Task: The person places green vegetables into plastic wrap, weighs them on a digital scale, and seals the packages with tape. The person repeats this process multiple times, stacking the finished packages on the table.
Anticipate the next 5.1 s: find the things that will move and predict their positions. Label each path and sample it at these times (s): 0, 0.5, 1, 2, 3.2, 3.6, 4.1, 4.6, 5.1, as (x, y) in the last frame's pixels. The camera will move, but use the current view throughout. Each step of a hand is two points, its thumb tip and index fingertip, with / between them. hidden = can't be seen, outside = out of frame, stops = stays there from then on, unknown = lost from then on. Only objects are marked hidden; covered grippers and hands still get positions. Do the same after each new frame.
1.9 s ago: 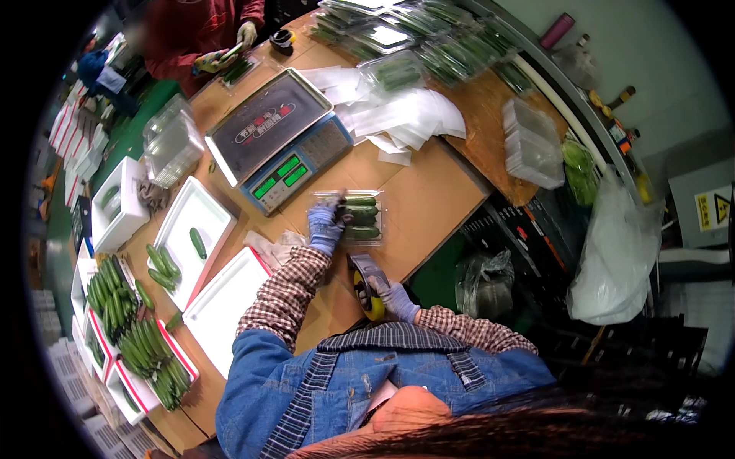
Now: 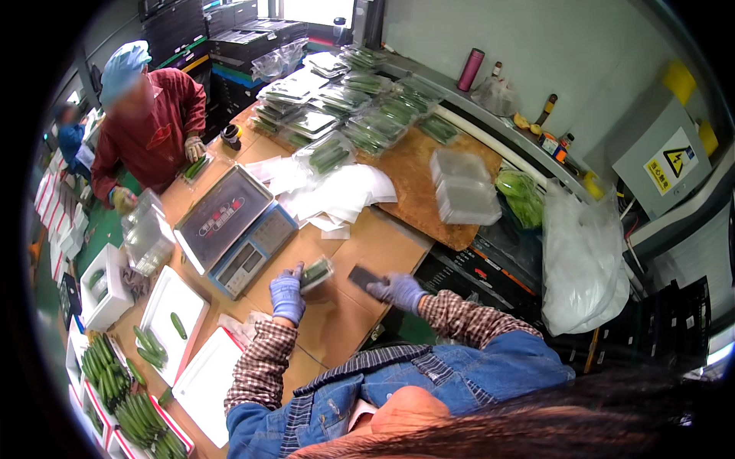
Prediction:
clear plastic pack of cucumbers: (311, 274) (310, 292) (294, 275) (228, 214) (373, 132) stops
black tape dispenser with yellow roll: (372, 282) (392, 247) stops
clear plastic pack of cucumbers: (325, 155) (325, 155) (325, 155) (325, 155) (325, 155) (327, 159) (354, 139) (397, 116) (387, 116)
left hand: (304, 291)/(301, 265) (285, 318)/(267, 304) (270, 318)/(255, 312) (294, 337)/(288, 330) (288, 335)/(283, 328) (287, 336)/(282, 329) (286, 342)/(281, 336) (256, 305)/(250, 299) (282, 333)/(278, 327)
right hand: (369, 288)/(381, 287) (351, 283)/(359, 263) (313, 260)/(317, 260) (252, 182)/(262, 182) (376, 123)/(387, 118) (338, 159)/(356, 151) (381, 136)/(375, 139) (409, 126)/(421, 136) (498, 213)/(502, 214)

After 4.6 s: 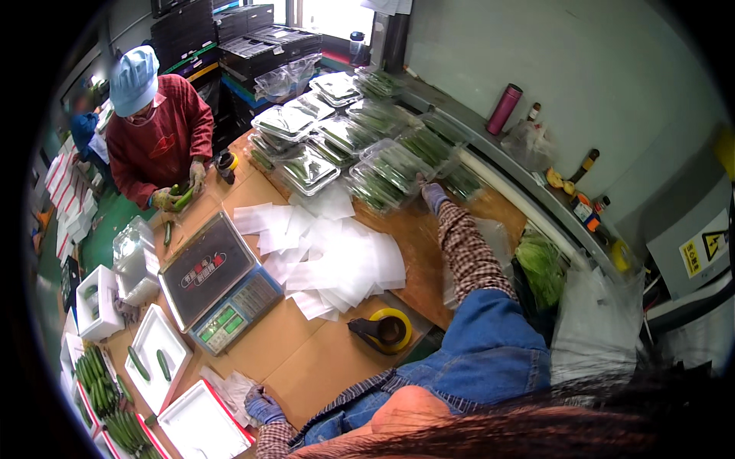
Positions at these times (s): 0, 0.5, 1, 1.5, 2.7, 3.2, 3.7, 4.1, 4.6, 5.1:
clear plastic clamshell container: hidden hidden (490, 232) (305, 357) (303, 388) (285, 375) stops
white paper liner sheet: hidden hidden hidden hidden (355, 295) (318, 400) (314, 393) (294, 395) stops
empty white foam lid with red tape: (204, 425) (204, 425) (204, 425) (204, 425) (204, 425) (204, 425) (204, 425) (203, 440) (207, 434) (211, 430)
left hand: (234, 376)/(229, 370) (263, 396)/(259, 390) (255, 393)/(250, 388) (289, 387)/(264, 375) (271, 399)/(251, 393) (326, 407)/(324, 399) (327, 405)/(326, 394) (231, 442)/(223, 435) (166, 442)/(141, 439) (150, 426)/(125, 420)
right hand: (412, 178)/(426, 188) (506, 286)/(510, 285) (524, 256)/(521, 258) (352, 337)/(352, 323) (362, 276)/(349, 280) (334, 390)/(338, 389) (322, 375)/(329, 366) (321, 348)/(317, 335) (262, 431)/(258, 426) (257, 424)/(254, 421)

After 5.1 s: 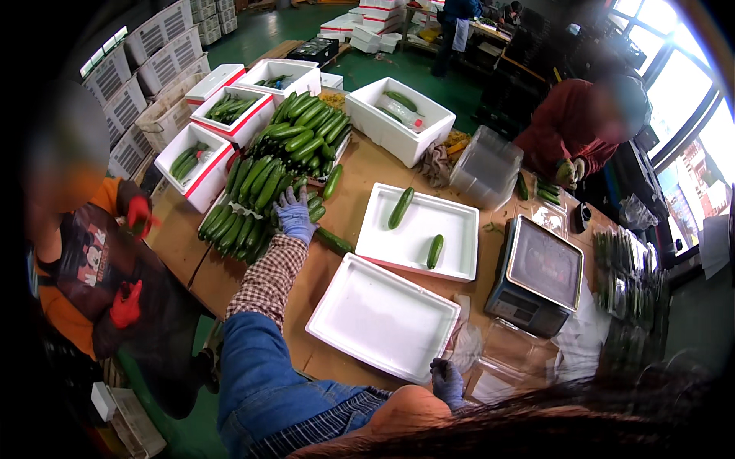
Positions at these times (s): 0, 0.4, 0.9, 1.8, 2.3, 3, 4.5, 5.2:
empty white foam lid with red tape: (384, 318) (383, 319) (384, 319) (385, 319) (392, 322) (396, 327) (357, 322) (357, 322)
bunch of green cucumbers: (308, 203) (308, 203) (308, 203) (299, 199) (349, 265) (457, 375) (483, 395) (496, 395)
left hand: (317, 226)/(302, 186) (309, 230)/(303, 198) (312, 226)/(299, 198) (310, 223)/(294, 195) (365, 277)/(363, 253) (436, 369)/(440, 351) (474, 383)/(497, 380) (467, 404)/(479, 398)
right hand: (435, 369)/(435, 364) (430, 366)/(429, 361) (429, 366)/(428, 361) (439, 368)/(437, 365) (432, 364)/(439, 349) (477, 366)/(463, 360) (494, 399)/(489, 393) (524, 401)/(522, 399)

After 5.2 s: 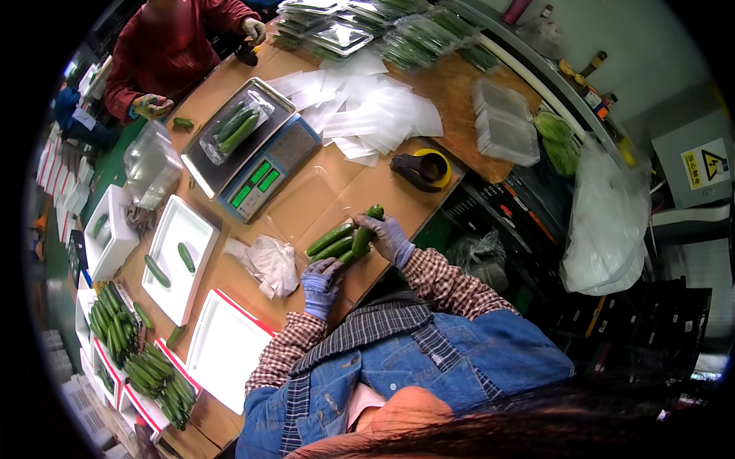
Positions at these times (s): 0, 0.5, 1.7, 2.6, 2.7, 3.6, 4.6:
clear plastic clamshell container: (318, 220) (318, 220) (318, 220) (330, 245) (331, 242) (234, 152) (239, 134)
bunch of green cucumbers: (345, 241) (335, 252) (330, 239) (330, 244) (330, 240) (234, 152) (240, 133)
left hand: (340, 276)/(338, 262) (318, 260)/(306, 246) (270, 242)/(261, 236) (309, 284)/(306, 280) (311, 279)/(304, 274) (280, 263)/(273, 255) (303, 300)/(300, 291)
right hand: (359, 219)/(360, 216) (337, 236)/(339, 222) (352, 205)/(353, 191) (369, 241)/(366, 234) (370, 238)/(366, 231) (264, 128)/(265, 136) (267, 103)/(276, 97)

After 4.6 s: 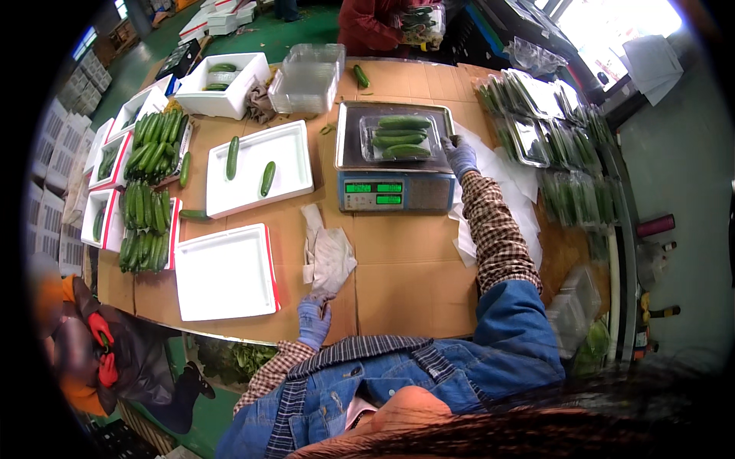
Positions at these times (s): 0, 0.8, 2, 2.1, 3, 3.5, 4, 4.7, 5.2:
clear plastic clamshell container: (400, 138) (390, 276) (386, 274) (386, 274) (385, 276) (384, 279) (379, 282) (383, 281) (383, 259)
bunch of green cucumbers: (401, 138) (388, 274) (386, 282) (386, 282) (386, 278) (382, 278) (379, 281) (384, 280) (380, 254)
short green cucumber: (268, 178) (268, 178) (268, 176) (269, 174) (388, 279) (385, 277) (379, 280) (384, 279) (386, 256)
left hand: (327, 304)/(332, 297) (346, 292)/(346, 283) (277, 172)/(264, 163) (277, 174)/(263, 164) (357, 273)/(354, 262) (348, 262)/(351, 253) (338, 295)/(337, 287) (345, 301)/(339, 279) (388, 290)/(405, 270)
right hand: (442, 139)/(450, 140) (415, 280)/(417, 280) (429, 301)/(428, 297) (425, 305)/(423, 302) (402, 285)/(412, 270) (424, 290)/(415, 294) (414, 299)/(413, 293) (420, 288)/(418, 286) (477, 300)/(492, 290)

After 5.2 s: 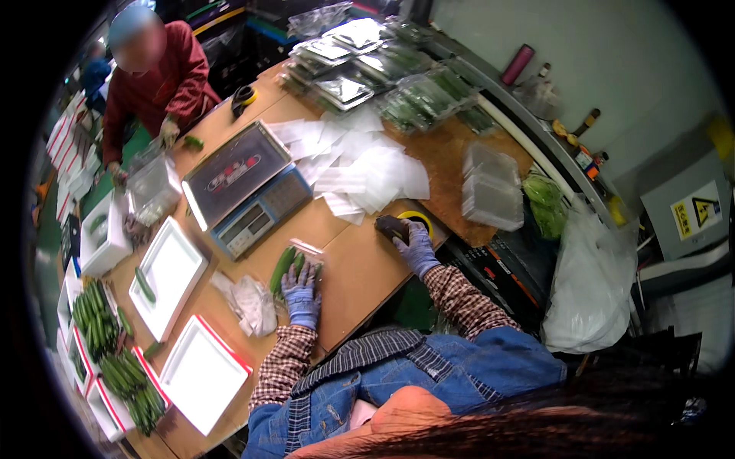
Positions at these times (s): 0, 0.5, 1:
black tape dispenser with yellow roll: (402, 227) (379, 259) (338, 284)
left hand: (318, 292)/(315, 266) (318, 282)/(312, 264) (307, 281)/(311, 278)
right hand: (394, 244)/(400, 226) (388, 282)/(389, 265) (360, 305)/(352, 287)

